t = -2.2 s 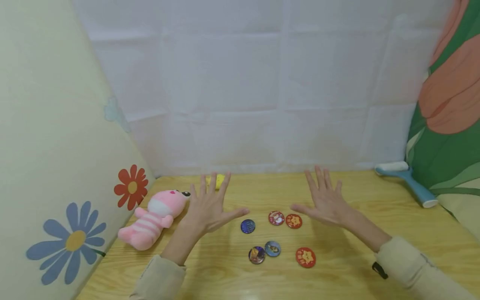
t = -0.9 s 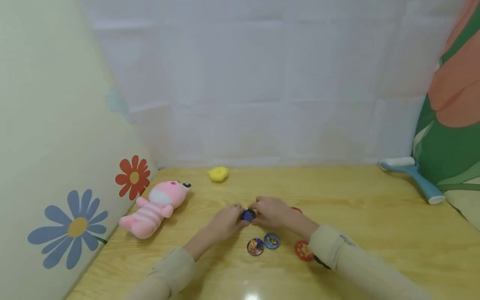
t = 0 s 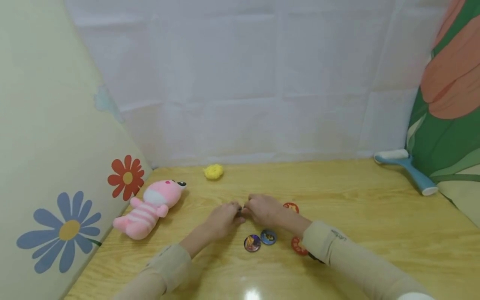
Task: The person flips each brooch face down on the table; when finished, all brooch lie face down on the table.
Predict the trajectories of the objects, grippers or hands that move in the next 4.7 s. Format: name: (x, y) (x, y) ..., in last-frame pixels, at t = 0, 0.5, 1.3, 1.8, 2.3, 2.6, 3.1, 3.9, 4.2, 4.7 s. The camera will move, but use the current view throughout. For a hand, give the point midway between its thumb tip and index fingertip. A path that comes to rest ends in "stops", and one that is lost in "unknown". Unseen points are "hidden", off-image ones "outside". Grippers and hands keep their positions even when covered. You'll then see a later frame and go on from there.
left hand: (228, 215) (228, 214) (234, 212) (251, 215) (251, 213) (250, 213) (248, 208) (249, 208) (256, 206) (270, 212)
right hand: (230, 212) (231, 206) (248, 202) (258, 209) (255, 209) (254, 207) (253, 201) (252, 201) (260, 197) (277, 205)

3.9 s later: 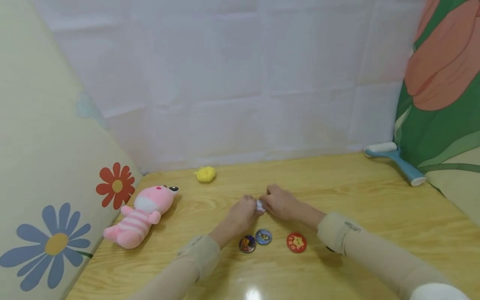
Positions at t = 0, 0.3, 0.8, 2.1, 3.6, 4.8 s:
left hand: (244, 209) (250, 206) (265, 212) (267, 207) (236, 240) (231, 238)
right hand: (246, 201) (254, 197) (271, 205) (273, 196) (236, 241) (232, 229)

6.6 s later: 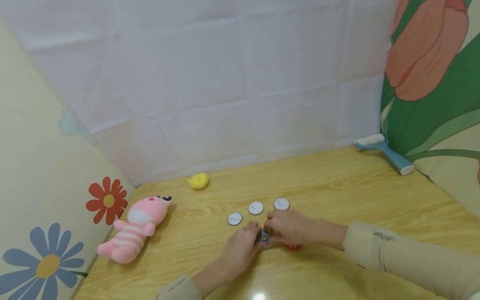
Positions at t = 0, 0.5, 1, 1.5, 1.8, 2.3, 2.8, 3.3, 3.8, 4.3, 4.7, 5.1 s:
red round brooch with yellow star: (294, 245) (294, 245) (294, 245) (294, 245) (294, 245) (294, 245) (294, 245) (294, 245) (293, 241) (290, 238) stops
left hand: (249, 238) (251, 238) (251, 238) (247, 240) (246, 240) (245, 238) (245, 237) (246, 239) (265, 240) (272, 241) (273, 237) (271, 235)
right hand: (251, 237) (249, 234) (248, 233) (247, 233) (248, 236) (249, 231) (247, 226) (249, 227) (277, 232) (278, 235) (276, 236) (274, 232)

